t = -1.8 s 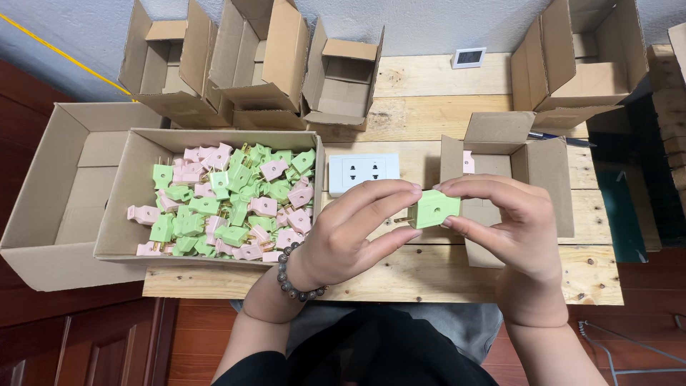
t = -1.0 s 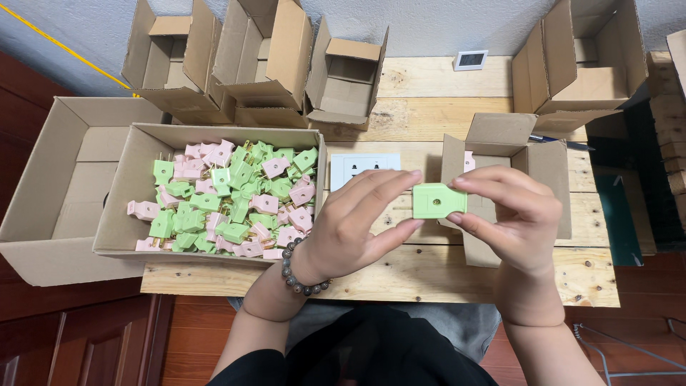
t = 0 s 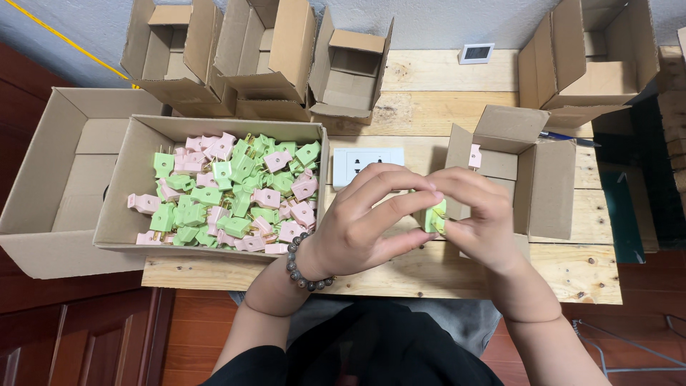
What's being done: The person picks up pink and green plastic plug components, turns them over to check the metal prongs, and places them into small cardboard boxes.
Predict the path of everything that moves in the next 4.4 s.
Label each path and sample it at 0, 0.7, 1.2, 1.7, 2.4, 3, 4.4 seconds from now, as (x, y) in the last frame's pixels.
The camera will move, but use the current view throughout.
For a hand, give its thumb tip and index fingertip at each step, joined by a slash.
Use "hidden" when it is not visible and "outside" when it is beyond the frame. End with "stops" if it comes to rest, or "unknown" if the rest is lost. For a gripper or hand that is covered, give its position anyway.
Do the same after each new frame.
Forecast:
green plastic plug: (434, 216) (443, 202) (433, 197) (433, 210) (438, 194) (428, 198) (438, 201)
left hand: (431, 225)/(439, 198) (431, 227)/(416, 185) (427, 213)/(424, 187) (436, 227)/(429, 195) (424, 211)/(418, 190) (416, 220)/(409, 198) (419, 212)/(421, 188)
right hand: (415, 211)/(421, 190) (460, 217)/(464, 186) (435, 215)/(451, 185) (442, 221)/(447, 187) (474, 206)/(472, 182) (449, 195)/(446, 176) (472, 208)/(467, 199)

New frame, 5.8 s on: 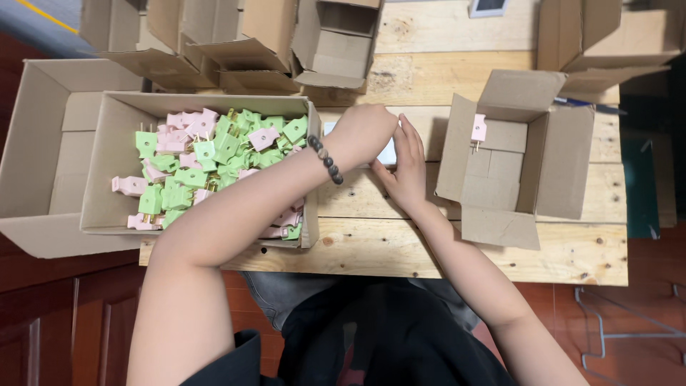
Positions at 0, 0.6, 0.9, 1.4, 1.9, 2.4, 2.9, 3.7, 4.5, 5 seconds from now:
pink plastic plug: (263, 137) (263, 137) (271, 136) (288, 132) (444, 258) (479, 169) (420, 170) (433, 227) (429, 204) (437, 212)
left hand: (383, 132)/(379, 138) (383, 158)/(383, 110) (270, 131)/(254, 122) (302, 145)/(299, 110) (423, 287)/(443, 259) (300, 268)/(237, 235) (256, 240)/(221, 216) (410, 242)/(426, 216) (408, 227)/(413, 188) (413, 215)/(425, 188)
right hand: (369, 157)/(392, 121) (374, 162)/(391, 119) (366, 161)/(389, 123) (363, 195)/(384, 163) (439, 260)/(468, 211) (475, 192)/(511, 146) (429, 190)/(439, 149) (439, 235)/(448, 189) (440, 224)/(450, 182) (441, 228)/(458, 195)

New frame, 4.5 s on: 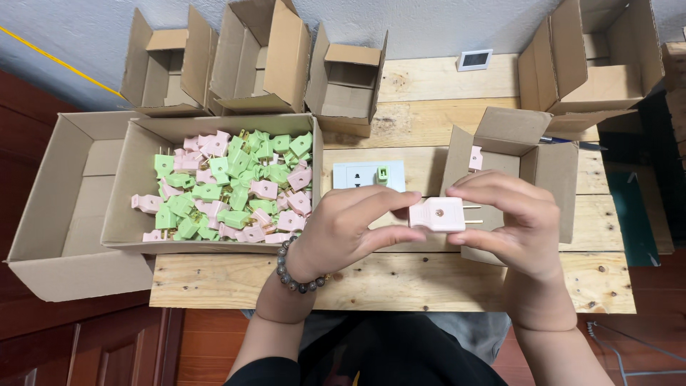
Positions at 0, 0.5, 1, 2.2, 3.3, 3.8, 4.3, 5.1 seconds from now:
pink plastic plug: (437, 213) (445, 218) (443, 228) (442, 229) (432, 220) (435, 211) (436, 213) (430, 227)
left hand: (420, 236)/(422, 200) (424, 225)/(433, 198) (428, 225)/(435, 200) (444, 245)/(444, 208) (428, 240)/(423, 199) (423, 221)/(422, 186) (428, 232)/(422, 198) (442, 249)/(441, 221)
right hand: (448, 236)/(454, 196) (449, 240)/(462, 207) (455, 249)/(461, 222) (424, 227)/(436, 196) (455, 233)/(461, 203) (455, 230)/(471, 201) (458, 226)/(467, 197) (438, 216)/(428, 187)

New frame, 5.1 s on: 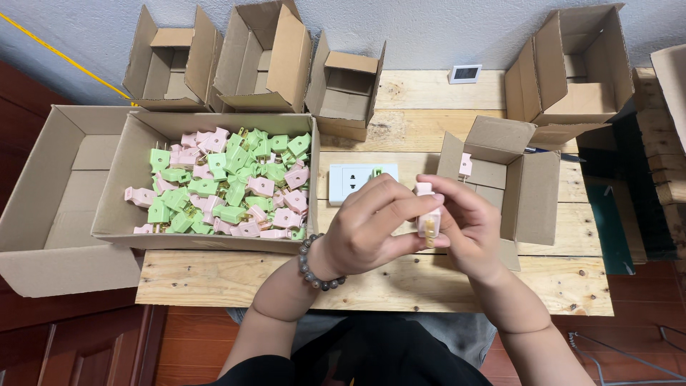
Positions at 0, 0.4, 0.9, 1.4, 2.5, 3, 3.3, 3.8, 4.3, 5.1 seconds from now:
pink plastic plug: (428, 212) (433, 201) (439, 209) (433, 202) (433, 214) (441, 201) (436, 204) (433, 209) (408, 198) hidden
left hand: (440, 229)/(441, 201) (428, 223)/(427, 180) (427, 225)/(433, 178) (420, 207)/(431, 182) (441, 233)/(444, 208) (421, 208)/(435, 194) (414, 202)/(432, 198) (438, 227)/(445, 203) (435, 224)/(414, 175) (353, 160)/(351, 163)
right hand: (434, 206)/(425, 178) (454, 206)/(457, 179) (448, 230)/(471, 203) (441, 220)/(467, 198) (439, 213)/(427, 181) (454, 211)/(472, 184) (443, 214)/(456, 194) (446, 201)/(425, 179) (454, 198)/(428, 179) (362, 191)/(382, 149)

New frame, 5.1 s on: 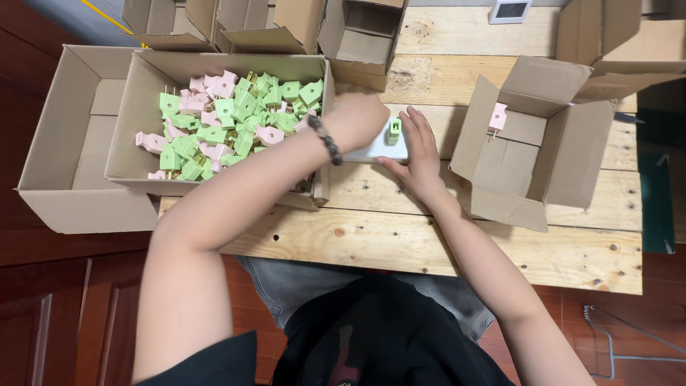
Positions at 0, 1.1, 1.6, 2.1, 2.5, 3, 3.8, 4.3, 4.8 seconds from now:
pink plastic plug: hidden (359, 127) (362, 135) (366, 143) (370, 152) (415, 207) (516, 126) (512, 137) (512, 137)
left hand: (369, 123)/(367, 127) (357, 127)/(364, 132) (370, 127)/(370, 129) (368, 148)/(366, 120) (378, 160)/(385, 147) (421, 206)/(419, 183) (439, 233)/(454, 204) (449, 236)/(468, 221) (303, 160)/(313, 150)
right hand: (376, 158)/(401, 113) (378, 156)/(396, 125) (376, 155)/(395, 118) (376, 158)/(394, 120) (381, 161)/(417, 117) (424, 220)/(427, 197) (524, 128)/(530, 127) (517, 128)/(529, 119) (457, 224)/(470, 190)

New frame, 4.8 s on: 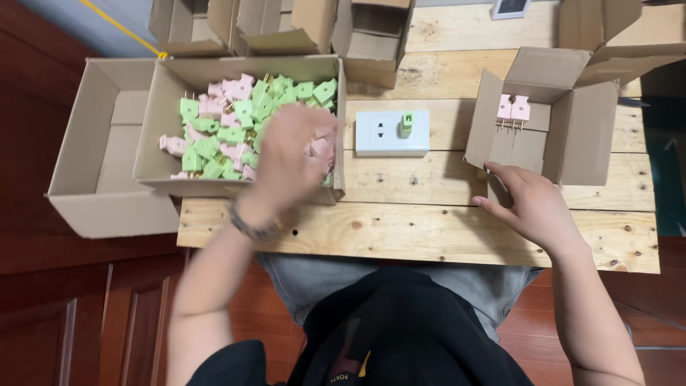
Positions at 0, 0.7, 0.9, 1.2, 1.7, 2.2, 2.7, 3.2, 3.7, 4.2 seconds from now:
pink plastic plug: (325, 106) (318, 83) (396, 119) (504, 170) (505, 137) (513, 134) (508, 134) (499, 129) (490, 136) (494, 129)
left hand: (332, 133)/(341, 124) (328, 86)/(308, 87) (385, 126)/(396, 98) (487, 184)/(511, 138) (491, 142)/(502, 98) (495, 144)/(507, 95) (494, 153)/(499, 98) (484, 125)/(497, 85) (480, 137)/(492, 95) (481, 129)/(491, 90)
right hand: (477, 200)/(488, 167) (570, 200)/(589, 140) (647, 212)/outside (526, 247)/(564, 167) (517, 151)/(541, 117) (525, 132)/(545, 104) (521, 143)/(547, 110) (516, 139)/(540, 113) (494, 157)/(515, 129) (512, 133)/(537, 103)

